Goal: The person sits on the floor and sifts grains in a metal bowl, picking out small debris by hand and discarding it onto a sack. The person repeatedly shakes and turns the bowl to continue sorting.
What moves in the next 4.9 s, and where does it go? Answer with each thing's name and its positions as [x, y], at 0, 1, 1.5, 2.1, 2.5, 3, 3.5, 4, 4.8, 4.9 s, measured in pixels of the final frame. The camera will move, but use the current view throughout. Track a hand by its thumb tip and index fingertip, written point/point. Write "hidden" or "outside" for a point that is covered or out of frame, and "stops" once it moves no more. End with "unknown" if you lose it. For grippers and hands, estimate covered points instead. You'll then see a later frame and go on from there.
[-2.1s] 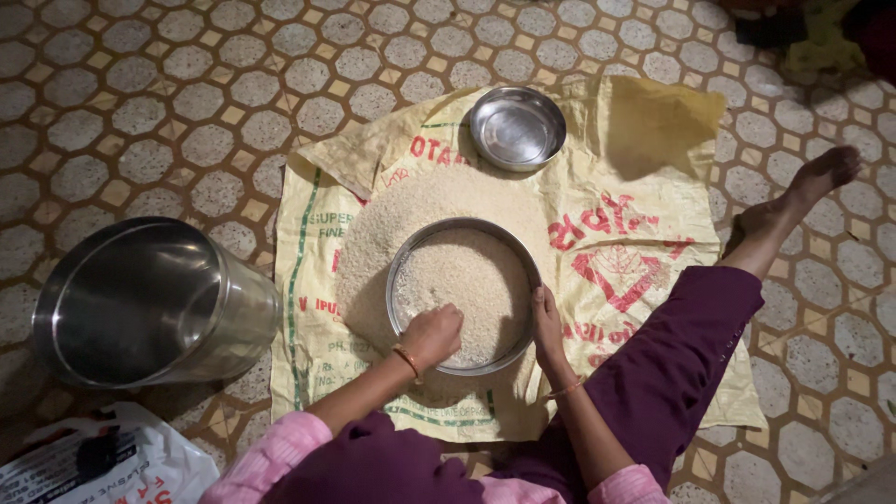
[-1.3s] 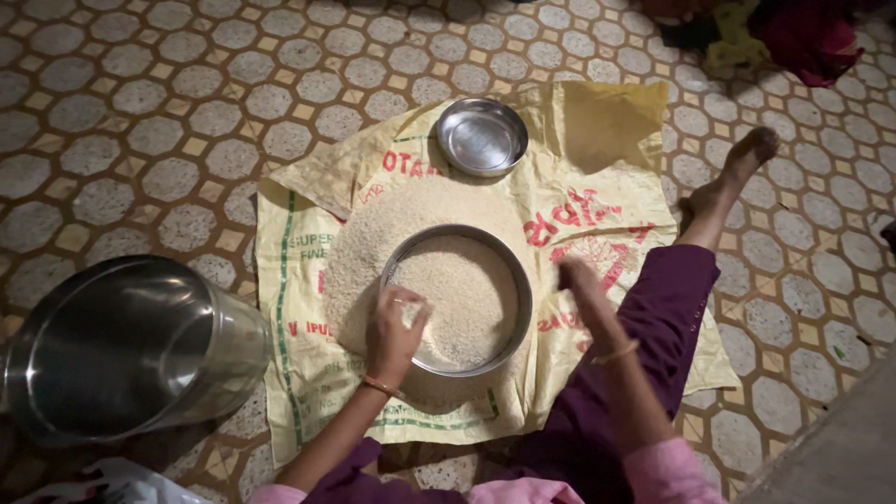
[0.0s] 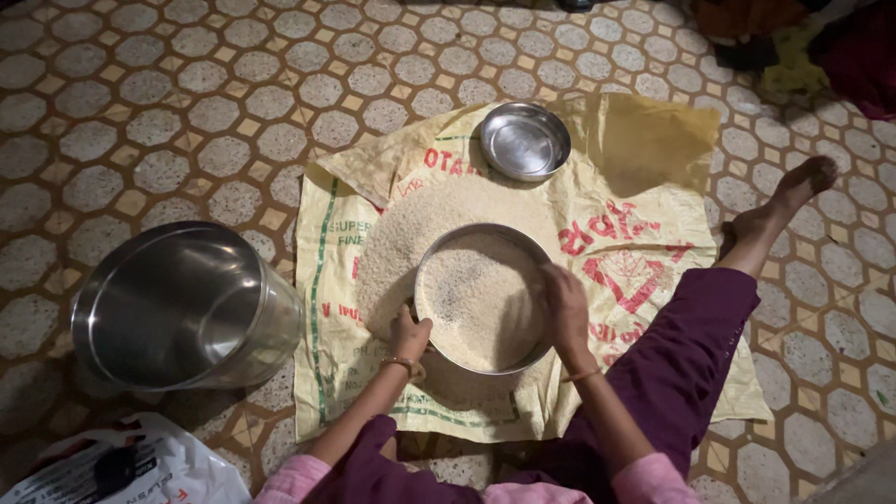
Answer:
left hand: [428, 318]/[417, 304] [433, 304]/[428, 297] [436, 317]/[435, 315] [437, 321]/[430, 319] [427, 308]/[421, 314] stops
right hand: [538, 294]/[545, 274] [566, 305]/[570, 278] [522, 328]/[516, 317] [517, 280]/[503, 259] [488, 322]/[481, 307] [442, 298]/[443, 274] [507, 291]/[506, 279] [487, 361]/[473, 352] [522, 291]/[516, 282] [514, 292]/[511, 284]

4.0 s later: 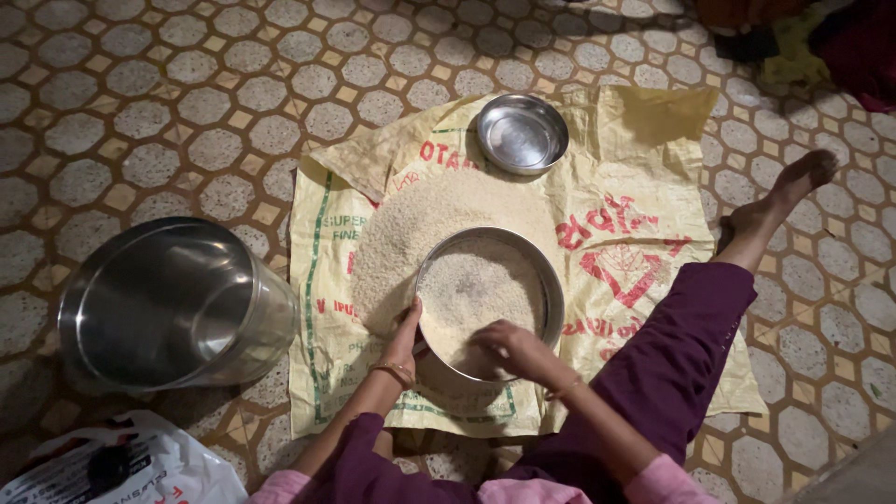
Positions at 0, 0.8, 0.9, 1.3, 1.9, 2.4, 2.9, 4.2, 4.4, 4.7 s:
round metal sieve: [489, 305] [489, 302] [490, 302] [489, 303] [489, 304] [490, 303] [489, 300] [460, 281] [480, 278] [488, 300]
left hand: [418, 297]/[420, 304] [417, 296]/[420, 301] [417, 296]/[421, 301] [415, 299]/[420, 304] [416, 299]/[423, 302] [416, 300]/[417, 304] [414, 298]/[420, 300] [389, 265]/[399, 261] [412, 260]/[415, 252] [425, 275]/[421, 260]
right hand: [484, 355]/[470, 346] [520, 285]/[514, 275] [511, 285]/[509, 277] [506, 282]/[509, 278] [591, 259]/[599, 250] [478, 339]/[467, 332] [446, 284]/[439, 288] [530, 308]/[540, 281] [559, 298]/[560, 277] [577, 298]/[564, 287]

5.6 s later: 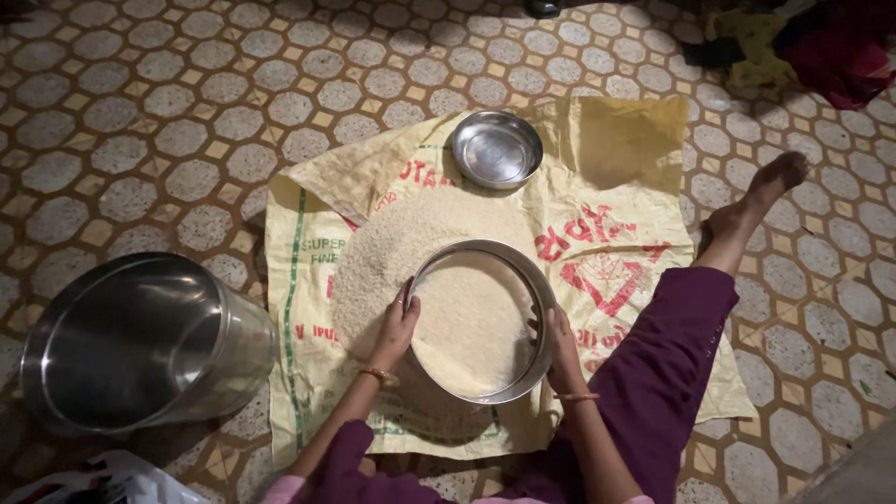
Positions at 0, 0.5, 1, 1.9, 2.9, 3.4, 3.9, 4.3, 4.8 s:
round metal sieve: [480, 322] [472, 321] [472, 326] [473, 325] [472, 325] [474, 326] [473, 325] [471, 329] [339, 221]
left hand: [414, 298]/[411, 286] [402, 304]/[407, 311] [401, 299]/[404, 298] [405, 304]/[409, 309] [405, 304]/[407, 309] [406, 305]/[410, 309] [402, 304]/[407, 310] [401, 309]/[405, 308] [242, 274]/[240, 265]
right hand: [553, 312]/[545, 301] [549, 309]/[547, 297] [428, 365]/[420, 361] [460, 376]/[454, 371] [495, 321]/[488, 298] [444, 291]/[442, 273] [486, 311]/[482, 290] [470, 346]/[465, 329] [477, 308]/[481, 289]

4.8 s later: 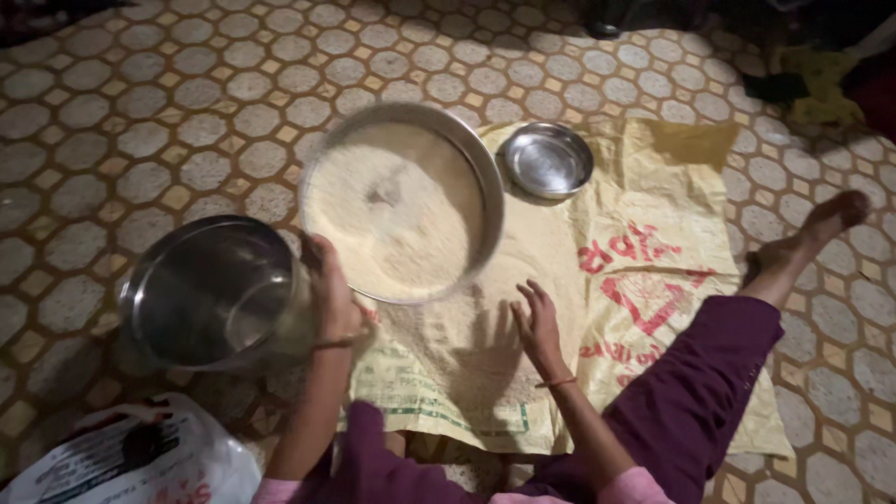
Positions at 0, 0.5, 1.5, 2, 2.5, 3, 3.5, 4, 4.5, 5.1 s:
round metal sieve: [403, 203] [87, 214] [151, 228] [374, 198] [563, 199] [532, 195] [583, 236] [564, 244] [599, 267] [550, 294]
left hand: [316, 238]/[309, 233] [80, 296]/outside [183, 302]/[113, 286] [300, 246]/[291, 241] [438, 227]/[438, 224] [458, 222]/[452, 218] [528, 232]/[507, 207] [503, 261]/[477, 245] [537, 240]/[523, 211] [455, 276]/[458, 270]
right hand: [517, 305]/[523, 287] [500, 311]/[504, 292] [500, 316]/[502, 298] [527, 305]/[520, 287] [583, 264]/[605, 246] [556, 255]/[589, 235] [609, 287]/[619, 288] [579, 303]/[620, 291] [641, 312]/[621, 310] [618, 311]/[606, 316]

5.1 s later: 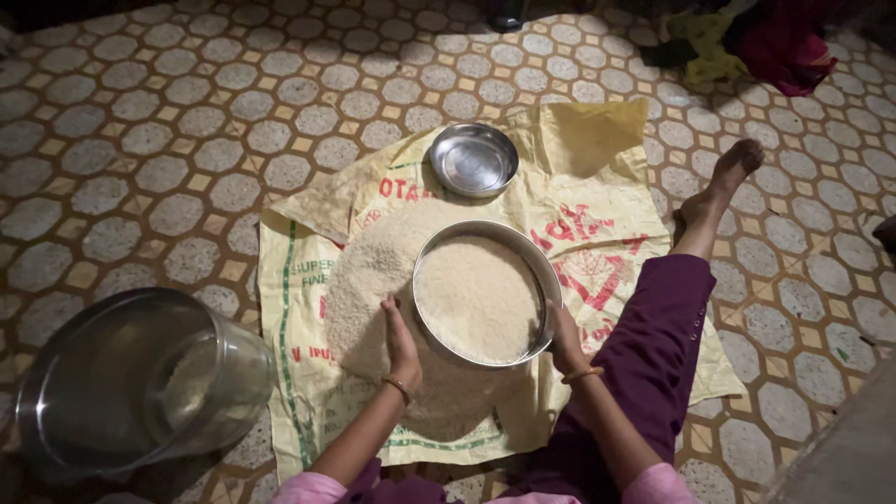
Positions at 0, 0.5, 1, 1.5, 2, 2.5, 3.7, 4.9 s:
round metal sieve: [487, 294] [481, 277] [487, 270] [473, 294] [459, 324] [455, 328] [464, 331] [467, 336]
left hand: [384, 302]/[389, 292] [379, 312]/[390, 300] [363, 320]/[372, 303] [359, 317]/[368, 298] [389, 317]/[391, 307] [389, 325]/[392, 311] [401, 352]/[398, 331] [400, 354]/[382, 311]
right hand: [553, 298]/[544, 304] [543, 294]/[535, 300] [546, 292]/[538, 298] [545, 297]/[535, 296] [528, 312]/[519, 308] [548, 307]/[535, 300] [489, 319]/[483, 311] [450, 382]/[433, 371]

